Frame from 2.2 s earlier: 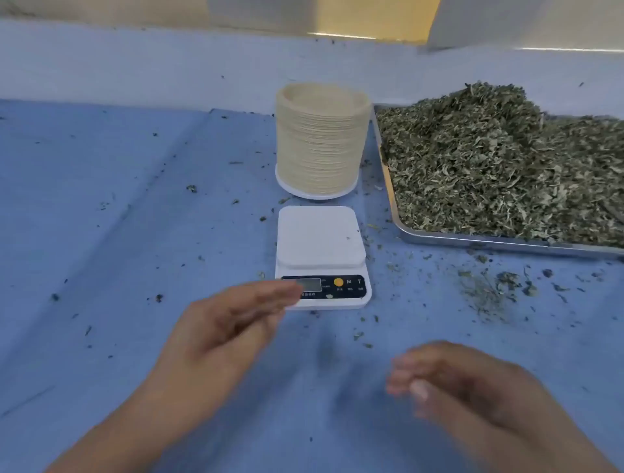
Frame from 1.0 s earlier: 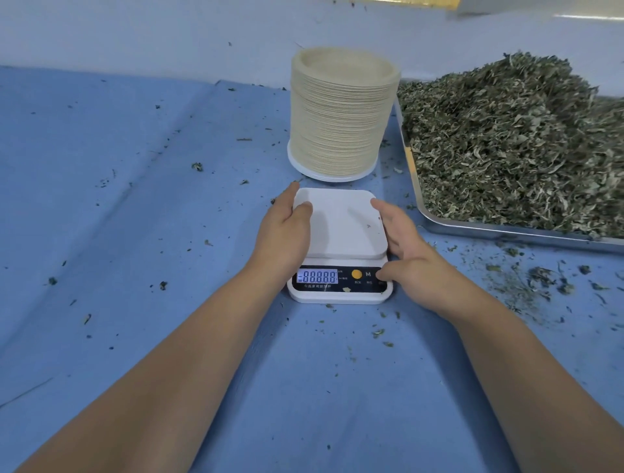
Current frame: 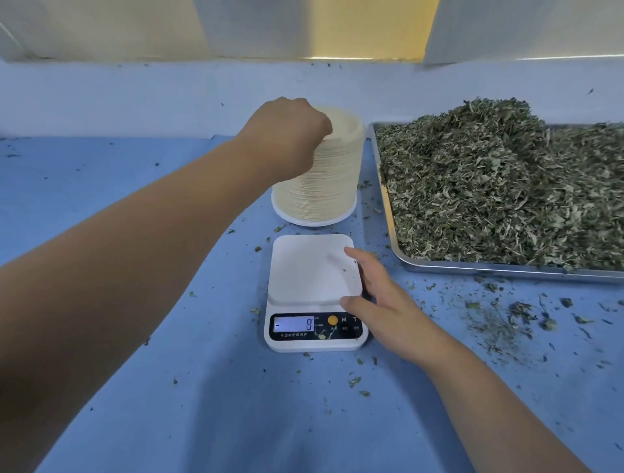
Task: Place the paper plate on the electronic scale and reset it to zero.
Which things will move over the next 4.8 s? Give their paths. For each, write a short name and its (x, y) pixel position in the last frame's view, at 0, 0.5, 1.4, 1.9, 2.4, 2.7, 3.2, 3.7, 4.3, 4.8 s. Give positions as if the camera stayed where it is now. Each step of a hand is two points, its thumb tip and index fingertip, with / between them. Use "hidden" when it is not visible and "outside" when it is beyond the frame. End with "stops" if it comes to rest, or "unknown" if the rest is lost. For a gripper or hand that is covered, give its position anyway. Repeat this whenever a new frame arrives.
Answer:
beige paper plate: (333, 124) (335, 125) (338, 117) (374, 176) (341, 232) (318, 254) (311, 262) stops
left hand: (293, 136)/(305, 139) (311, 142)/(325, 131) (326, 131)/(333, 118) (372, 231)/(384, 221) (306, 235)/(306, 198) (264, 236)/(261, 228) (263, 243)/(245, 247) (264, 245)/(275, 247) (261, 250)/(270, 264) (258, 250)/(271, 260)
right hand: (341, 296)/(344, 248) (340, 296)/(343, 247) (341, 291)/(343, 244) (431, 225)/(407, 214) (378, 258)/(366, 250) (355, 267)/(347, 267) (355, 260)/(375, 236) (369, 263)/(358, 268) (350, 307)/(366, 251) (355, 310)/(366, 250)

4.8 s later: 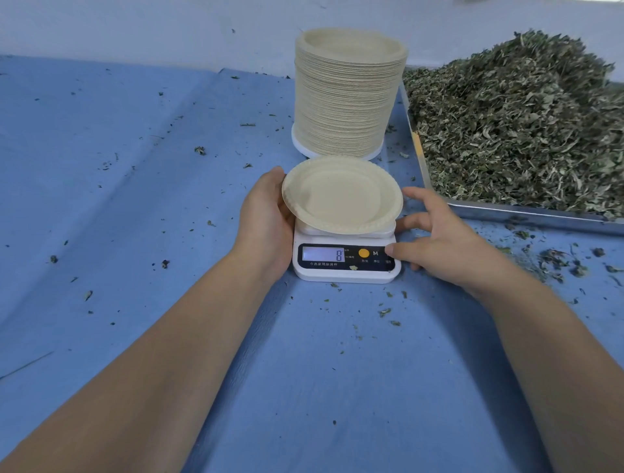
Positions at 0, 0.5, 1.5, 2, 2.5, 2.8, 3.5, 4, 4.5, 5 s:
beige paper plate: (342, 194) (342, 194) (345, 180) (347, 181) (347, 195) stops
left hand: (286, 176)/(301, 186) (284, 162)/(276, 155) (288, 159)/(288, 166) (291, 170)/(296, 153) (293, 180)/(287, 163) (290, 183)/(290, 168) (288, 183)/(283, 167) (292, 183)/(292, 169) (288, 185)/(286, 169) (291, 185)/(282, 168)
right hand: (384, 248)/(399, 186) (385, 250)/(400, 184) (392, 214)/(407, 166) (390, 214)/(408, 163) (398, 228)/(401, 175) (405, 223)/(409, 174) (390, 242)/(405, 177) (379, 251)/(400, 179) (384, 246)/(413, 175) (398, 246)/(411, 182)

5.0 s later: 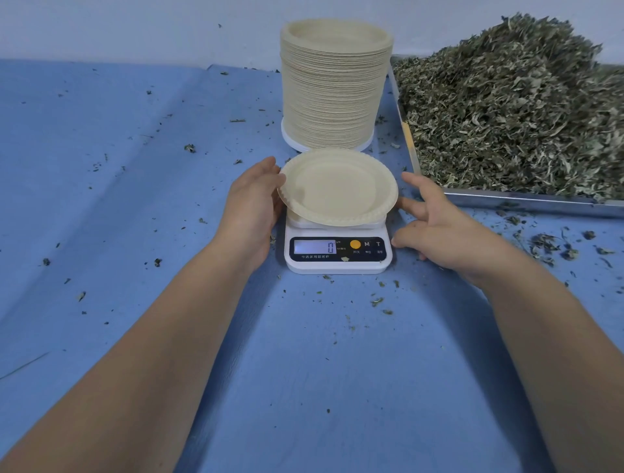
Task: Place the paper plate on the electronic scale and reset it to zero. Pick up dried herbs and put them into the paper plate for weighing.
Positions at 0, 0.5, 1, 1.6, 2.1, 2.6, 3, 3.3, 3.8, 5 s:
handful of dried herbs: hidden hidden hidden hidden (421, 107) (330, 190) stops
left hand: (280, 179)/(272, 163) (283, 181)/(270, 163) (270, 181)/(268, 165) (252, 172)/(262, 159) (253, 176)/(264, 162) (260, 175)/(273, 163) (275, 171)/(275, 145) (273, 170)/(274, 145) (271, 172)/(272, 149) (264, 174)/(277, 159)
right hand: (390, 236)/(401, 172) (402, 228)/(402, 170) (410, 156)/(426, 175) (408, 156)/(437, 186) (401, 94)/(422, 128) (325, 121)/(331, 129) (397, 145)/(411, 152) (393, 145)/(425, 151) (403, 154)/(428, 167) (300, 128)/(305, 128)

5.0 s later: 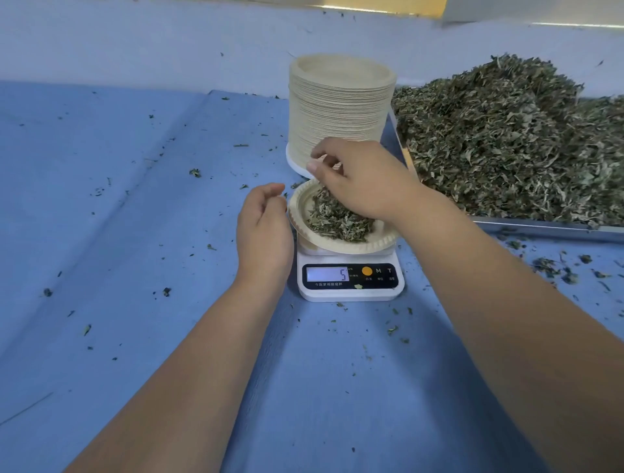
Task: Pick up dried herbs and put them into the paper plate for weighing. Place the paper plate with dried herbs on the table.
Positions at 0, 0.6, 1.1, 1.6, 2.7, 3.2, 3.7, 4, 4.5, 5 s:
beige paper plate: (343, 216) (343, 216) (343, 216) (350, 215) (158, 222) (24, 166) outside outside outside outside
handful of dried herbs: (339, 220) (339, 220) (339, 220) (339, 220) (158, 224) (24, 170) outside outside outside outside
pinch of dried herbs: (331, 195) (336, 190) (336, 190) (336, 190) (149, 192) (22, 150) outside outside outside outside
left hand: (277, 202)/(288, 187) (284, 204)/(296, 180) (281, 206)/(287, 184) (300, 201)/(280, 185) (105, 221)/(103, 215) outside outside outside outside outside
right hand: (313, 158)/(315, 157) (408, 188)/(422, 185) (420, 187)/(434, 197) (403, 182)/(399, 186) (186, 265)/(215, 233) (30, 189)/(79, 176) outside/(37, 132) outside/(22, 115) outside outside

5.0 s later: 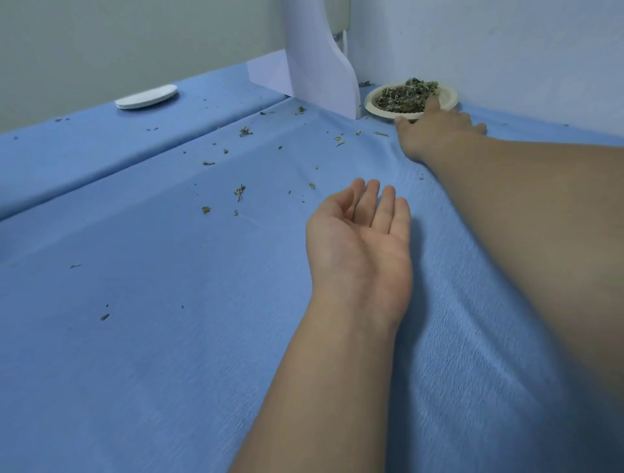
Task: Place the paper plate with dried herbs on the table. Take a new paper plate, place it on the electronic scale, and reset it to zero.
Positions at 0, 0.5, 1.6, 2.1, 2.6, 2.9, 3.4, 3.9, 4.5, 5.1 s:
left hand: (361, 200)/(375, 188) (406, 203)/(409, 174) unknown
right hand: (401, 119)/(437, 98) (423, 139)/(456, 114) unknown

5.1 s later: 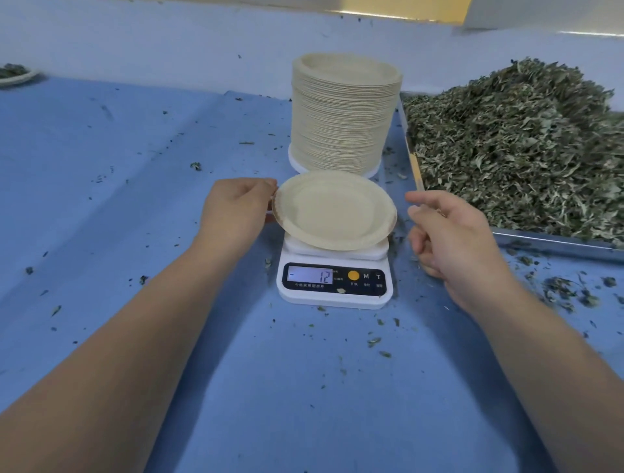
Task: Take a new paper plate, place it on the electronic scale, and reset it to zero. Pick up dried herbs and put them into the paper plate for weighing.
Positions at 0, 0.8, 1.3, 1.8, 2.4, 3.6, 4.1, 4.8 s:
handful of dried herbs: hidden hidden hidden hidden (454, 159) (335, 211) stops
left hand: (267, 190)/(272, 207) (264, 168)/(285, 177) (259, 169)/(268, 174) (262, 170)/(270, 175) (276, 175)/(267, 191) (276, 181)/(290, 206) (271, 180)/(277, 186) (272, 183)/(279, 193)
right hand: (415, 205)/(406, 192) (426, 220)/(431, 206) (406, 191)/(428, 216) (413, 188)/(435, 221) (440, 143)/(453, 179) (416, 187)/(438, 224) (398, 196)/(436, 227) (420, 179)/(446, 198)

